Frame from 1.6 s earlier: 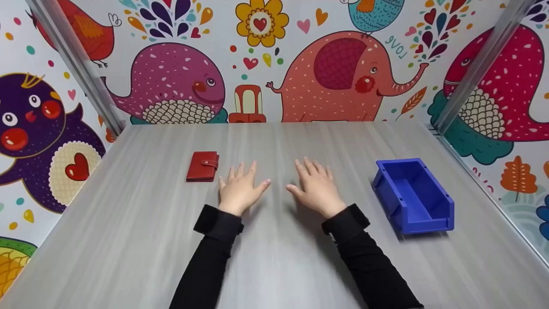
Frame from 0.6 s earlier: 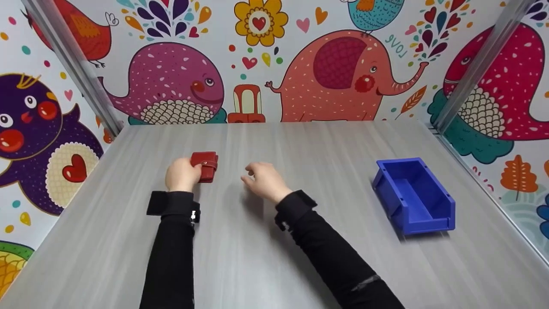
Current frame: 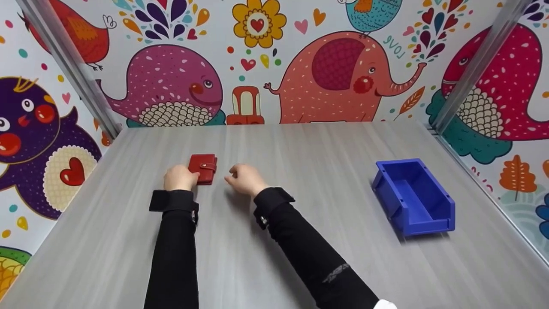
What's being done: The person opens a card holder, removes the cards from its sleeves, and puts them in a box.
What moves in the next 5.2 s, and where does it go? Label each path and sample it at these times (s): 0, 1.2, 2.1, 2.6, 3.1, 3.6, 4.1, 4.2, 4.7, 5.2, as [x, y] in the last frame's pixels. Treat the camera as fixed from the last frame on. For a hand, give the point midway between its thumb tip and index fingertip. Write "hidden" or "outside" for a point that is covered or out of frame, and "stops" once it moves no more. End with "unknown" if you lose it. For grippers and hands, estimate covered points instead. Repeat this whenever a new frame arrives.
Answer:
red card holder: [202, 168] [203, 167] [224, 163] [228, 164] [249, 167] [271, 173] [286, 180] [288, 182] [294, 191] [293, 195]
left hand: [193, 178] [193, 177] [215, 173] [221, 175] [242, 178] [266, 185] [279, 192] [281, 195] [287, 202] [286, 206]
right hand: [228, 179] [227, 179] [234, 168] [241, 165] [261, 170] [282, 174] [297, 184] [299, 187] [305, 196] [305, 200]

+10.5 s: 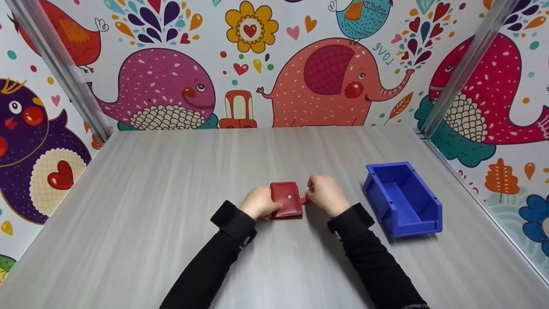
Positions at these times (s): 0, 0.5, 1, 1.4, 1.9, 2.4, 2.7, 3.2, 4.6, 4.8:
red card holder: [286, 200] [285, 200] [286, 200] [286, 200] [286, 200] [287, 200] [291, 200] [296, 197] stops
left hand: [277, 210] [277, 210] [277, 210] [277, 210] [277, 210] [280, 202] [290, 202] [297, 207] stops

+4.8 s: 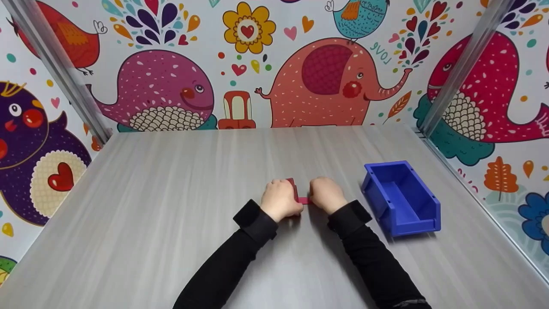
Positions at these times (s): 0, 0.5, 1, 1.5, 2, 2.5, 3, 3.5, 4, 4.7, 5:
red card holder: [294, 196] [289, 197] [284, 199] [280, 201] [278, 200] [275, 201] [271, 201] stops
left hand: [294, 205] [289, 202] [280, 202] [274, 199] [263, 198] [254, 201] [245, 205] stops
right hand: [314, 200] [314, 200] [313, 201] [314, 200] [313, 201] [312, 201] [313, 201] [313, 201] [313, 202] [310, 201] [298, 198]

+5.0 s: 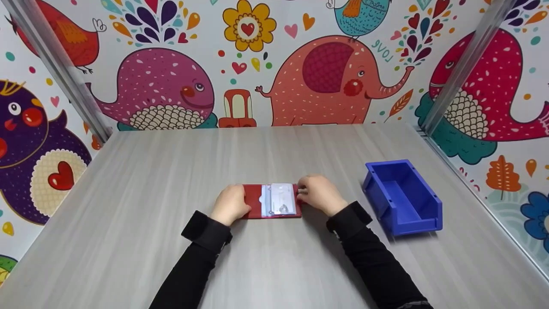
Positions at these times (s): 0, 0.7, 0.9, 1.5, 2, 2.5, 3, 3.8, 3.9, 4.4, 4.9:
left hand: [245, 207] [245, 208] [245, 208] [246, 206] [247, 203] [263, 202] [267, 205] stops
right hand: [299, 197] [289, 207] stops

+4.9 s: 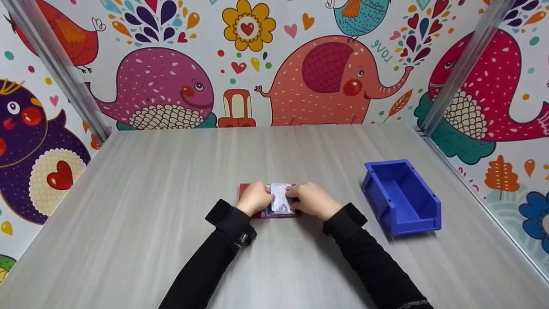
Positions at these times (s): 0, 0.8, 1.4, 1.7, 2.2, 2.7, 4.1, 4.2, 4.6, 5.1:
white printed card: [280, 198] [280, 198] [280, 199] [280, 199] [280, 199] [279, 198] [260, 196] [260, 195] [261, 195] [266, 191]
left hand: [267, 202] [268, 201] [269, 201] [269, 201] [269, 202] [269, 201] [250, 200] [250, 200] [250, 198] [255, 193]

